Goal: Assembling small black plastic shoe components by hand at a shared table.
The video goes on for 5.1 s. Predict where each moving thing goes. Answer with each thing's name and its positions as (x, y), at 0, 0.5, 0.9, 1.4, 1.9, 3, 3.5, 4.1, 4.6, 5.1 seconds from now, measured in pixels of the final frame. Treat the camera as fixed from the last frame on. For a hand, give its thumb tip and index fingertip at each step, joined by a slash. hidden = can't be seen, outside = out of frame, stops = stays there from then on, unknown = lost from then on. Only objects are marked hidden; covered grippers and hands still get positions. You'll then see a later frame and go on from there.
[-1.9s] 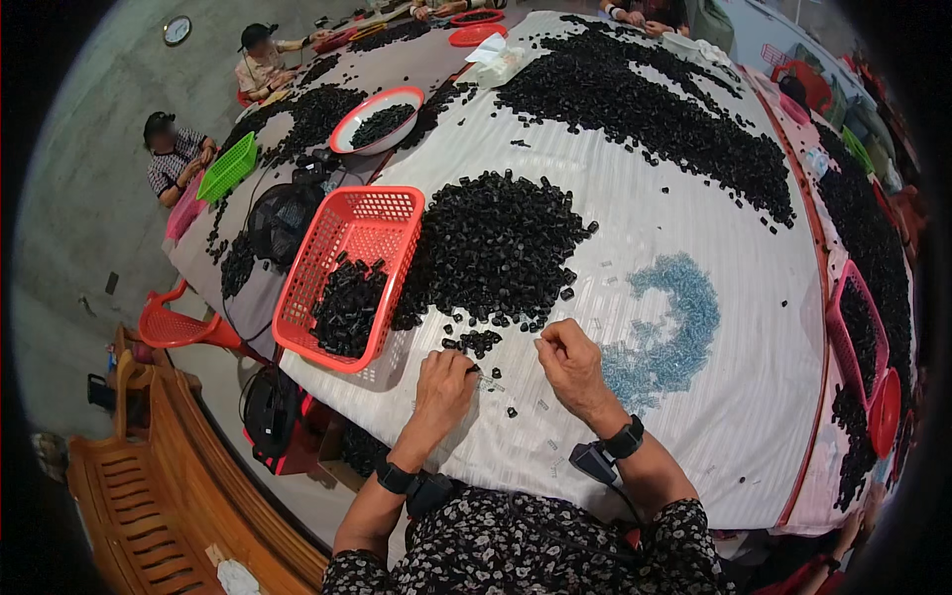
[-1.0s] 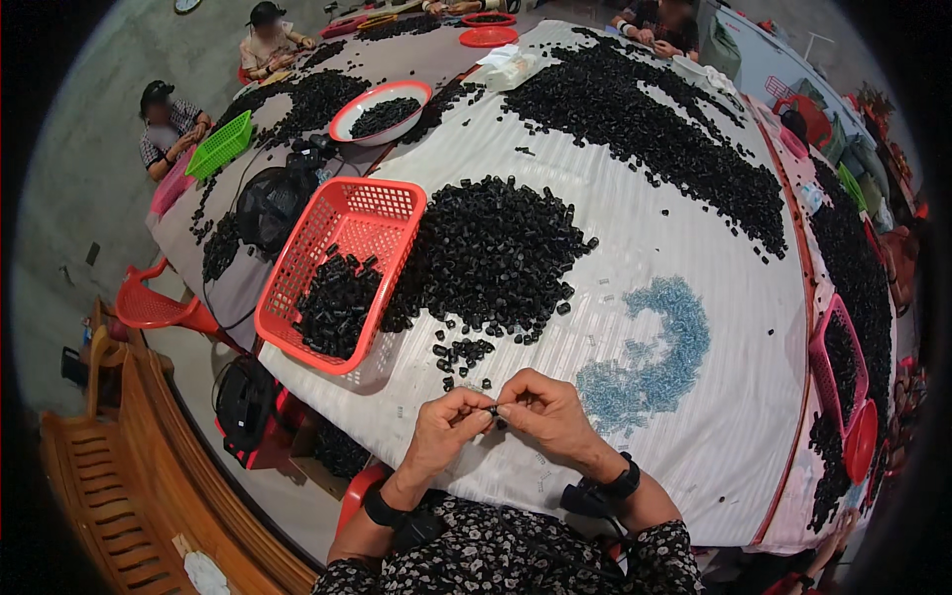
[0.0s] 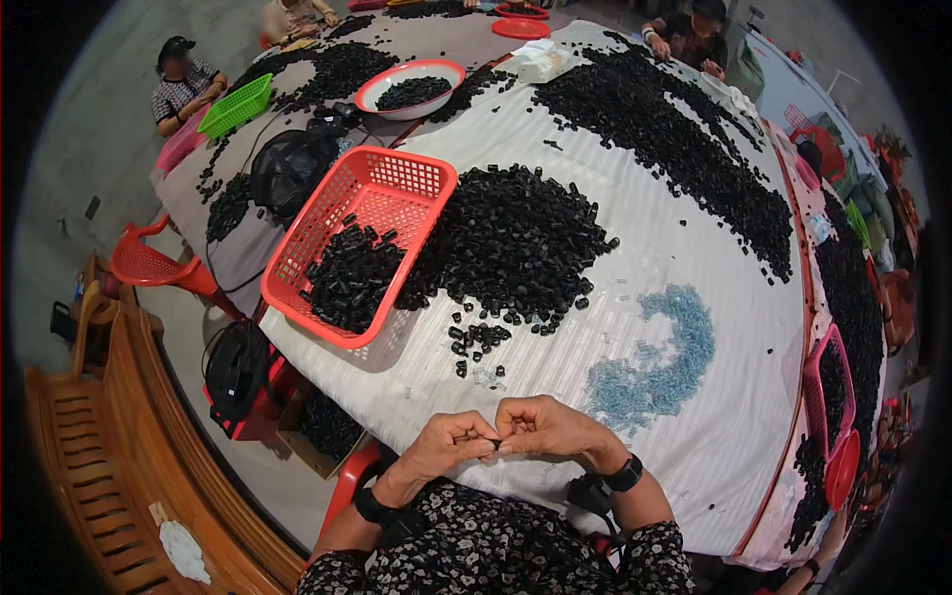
small black plastic cap: (495, 443) (490, 444) (487, 447) (492, 444) (491, 426) (477, 398) hidden hidden (420, 364) hidden
small black plastic plug: hidden hidden hidden hidden (496, 346) (485, 394) hidden hidden hidden hidden
left hand: (491, 445)/(496, 441) (487, 439)/(494, 440) (481, 444)/(487, 447) (486, 442)/(491, 445) (481, 425)/(490, 424) (471, 401)/(476, 394) (479, 401)/(476, 401) (473, 404)/(470, 414) (413, 371)/(412, 368) (341, 309)/(338, 302)
right hand: (499, 449)/(510, 441) (490, 451)/(505, 441) (495, 412)/(503, 415) (481, 360)/(485, 357) (501, 352)/(501, 349) (493, 398)/(493, 392) (487, 413)/(482, 393) (475, 423)/(475, 396) (502, 389)/(496, 373) (502, 378)/(509, 372)

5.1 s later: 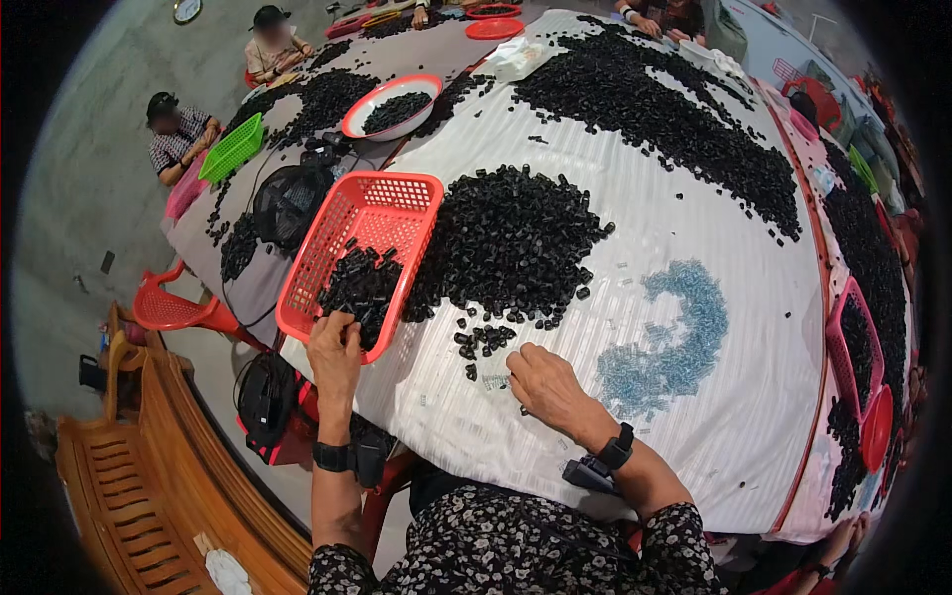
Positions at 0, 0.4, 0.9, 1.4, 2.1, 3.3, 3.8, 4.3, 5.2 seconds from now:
small black plastic cap: hidden (471, 363) (471, 363) (473, 372) (487, 397) (480, 395) (476, 397) (467, 390) (454, 385)
left hand: (353, 328)/(349, 322) (444, 357)/(450, 347) (458, 353)/(461, 346) (467, 376)/(475, 360) (484, 400)/(480, 390) (475, 401)/(473, 393) (473, 401)/(471, 394) (467, 392)/(465, 388) (454, 385)/(456, 373)
right hand: (514, 377)/(519, 370) (526, 362)/(524, 350) (529, 353)/(534, 345) (530, 354)/(533, 346) (526, 355)/(529, 347) (532, 354)/(532, 345) (541, 351)/(538, 343) (529, 395)/(534, 388) (517, 406)/(515, 395)

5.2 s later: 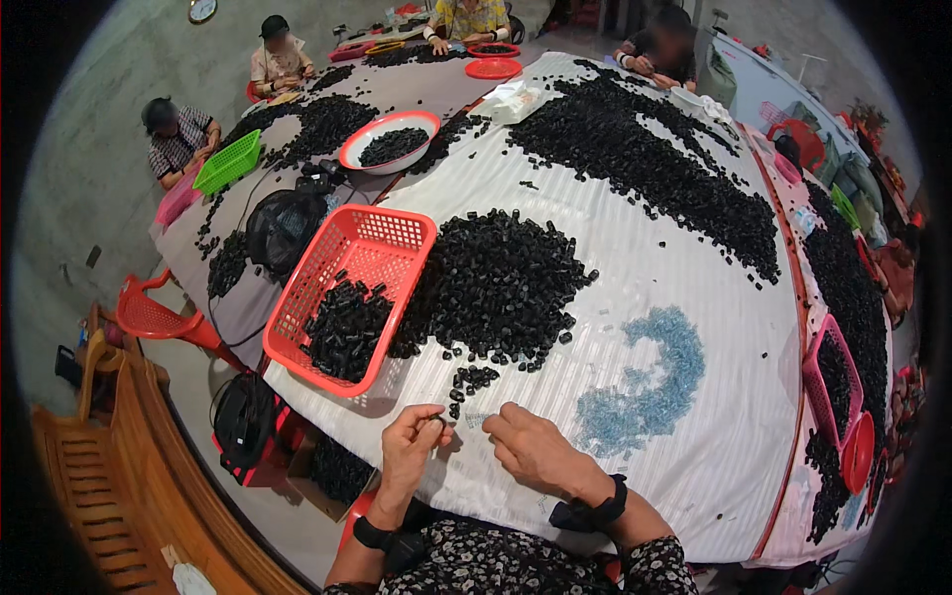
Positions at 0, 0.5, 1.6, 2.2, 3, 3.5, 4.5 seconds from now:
small black plastic cap: (439, 421) (435, 423) (441, 423) (444, 426) (428, 411) (441, 418) (477, 437)
small black plastic plug: (501, 453) (501, 453) (501, 453) (501, 453) (501, 453) (495, 445) (483, 432)
left hand: (437, 421)/(440, 410) (435, 423)/(437, 416) (441, 429)/(439, 419) (441, 429)/(440, 420) (428, 416)/(430, 408) (436, 422)/(438, 413) (473, 442)/(476, 431)
right hand: (499, 444)/(497, 432) (486, 466)/(485, 457) (515, 417)/(518, 410) (509, 422)/(508, 409) (503, 423)/(507, 400) (487, 467)/(486, 459) (495, 432)/(488, 421)

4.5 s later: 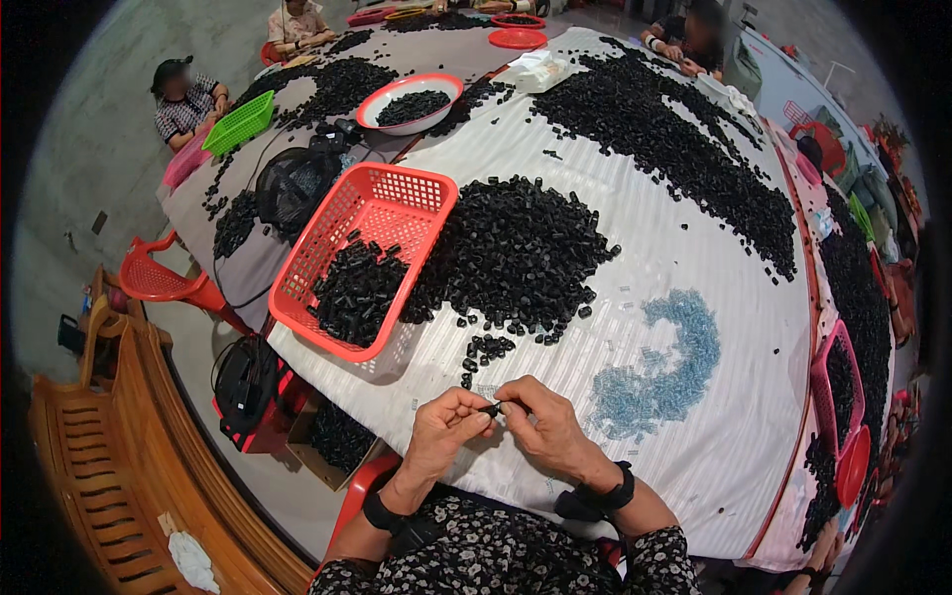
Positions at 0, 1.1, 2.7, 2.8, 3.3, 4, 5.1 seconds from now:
small black plastic cap: (488, 411) (493, 414) (485, 421) (484, 421) (481, 419) (465, 402) (479, 412)
left hand: (484, 416)/(487, 405) (496, 421)/(493, 408) (484, 427)/(481, 420) (482, 428)/(479, 421) (479, 423)/(475, 418) (461, 406)/(464, 396) (472, 414)/(478, 408)
right hand: (509, 406)/(502, 395) (510, 412)/(506, 400) (499, 420)/(497, 411) (498, 421)/(496, 414) (496, 422)/(496, 416) (534, 396)/(541, 389) (496, 408)/(496, 406)

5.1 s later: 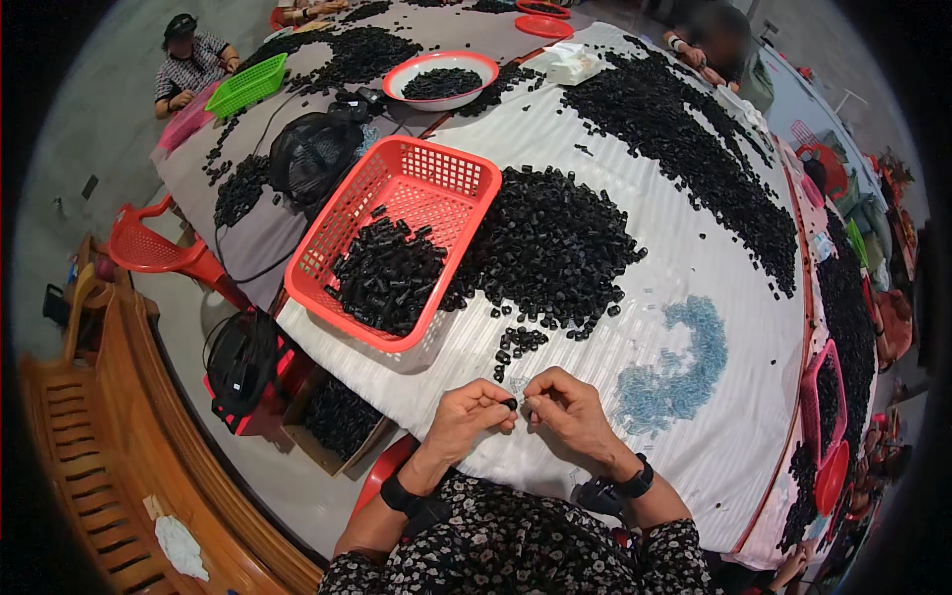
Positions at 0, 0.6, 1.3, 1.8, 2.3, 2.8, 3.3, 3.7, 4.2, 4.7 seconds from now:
small black plastic cap: (509, 403) (515, 420) (520, 424) (526, 419) (527, 424) (501, 406) (510, 399) (521, 405) hidden hidden
tiny translucent blue insert: (524, 400) (526, 413) (527, 422) hidden hidden hidden hidden hidden hidden hidden
left hand: (502, 406)/(507, 399) (510, 422)/(516, 416) (512, 424)/(516, 416) (518, 419)/(520, 412) (519, 423)/(523, 419) (493, 407)/(501, 399) (502, 401)/(508, 395) (515, 408)/(517, 401) (519, 408)/(515, 407) (519, 405)/(512, 408)
right hand: (530, 401)/(529, 398) (531, 414)/(528, 413) (539, 420)/(535, 415) (536, 423)/(538, 422) (536, 427)/(540, 424) (541, 412)/(539, 404) (543, 416)/(540, 408) (539, 405)/(531, 396) (531, 419)/(523, 400) (516, 423)/(518, 391)

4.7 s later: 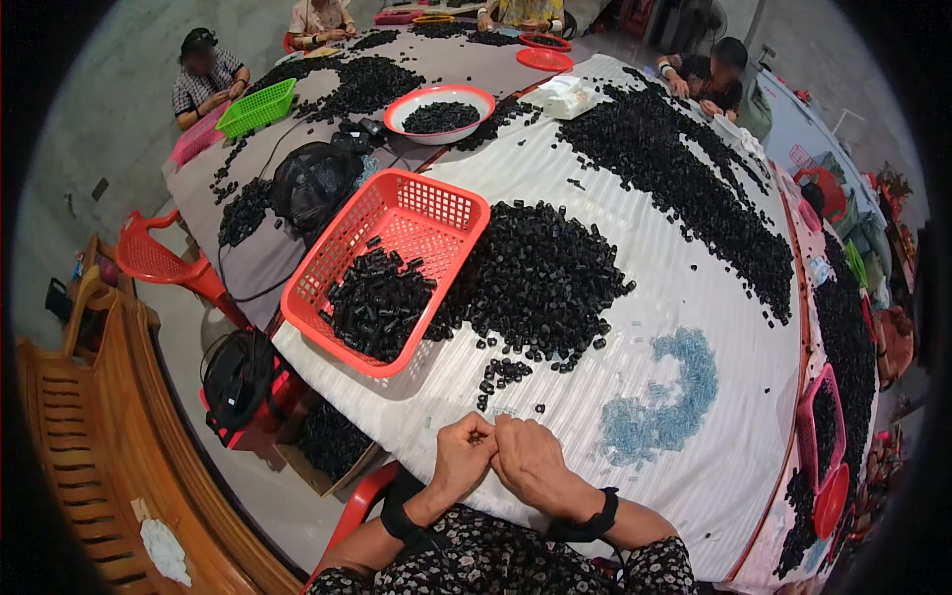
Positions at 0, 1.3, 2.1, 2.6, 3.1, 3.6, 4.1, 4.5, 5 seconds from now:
small black plastic cap: hidden hidden (488, 388) (484, 408) (488, 419) (483, 421) (483, 421) (483, 421) hidden
small black plastic cap: hidden hidden hidden hidden hidden hidden hidden (497, 381) (500, 433)
tiny translucent blue insert: hidden hidden (563, 441) (551, 431) (539, 420) (541, 410) (538, 408) (538, 409) (525, 433)
left hand: (503, 434)/(496, 437) (379, 335)/(376, 325) (477, 395)/(484, 388) (480, 411)/(486, 403) (485, 424)/(487, 411) (481, 392)/(486, 385) (498, 372)/(491, 364) (492, 377)/(490, 371) (495, 436)/(504, 425)
right hand: (500, 451)/(501, 420) (537, 410)/(546, 404) (575, 442)/(579, 435) (562, 442)/(563, 432) (543, 424)/(546, 420) (543, 413)/(546, 412) (541, 413)/(542, 411) (545, 411)/(543, 409) (532, 435)/(530, 427)

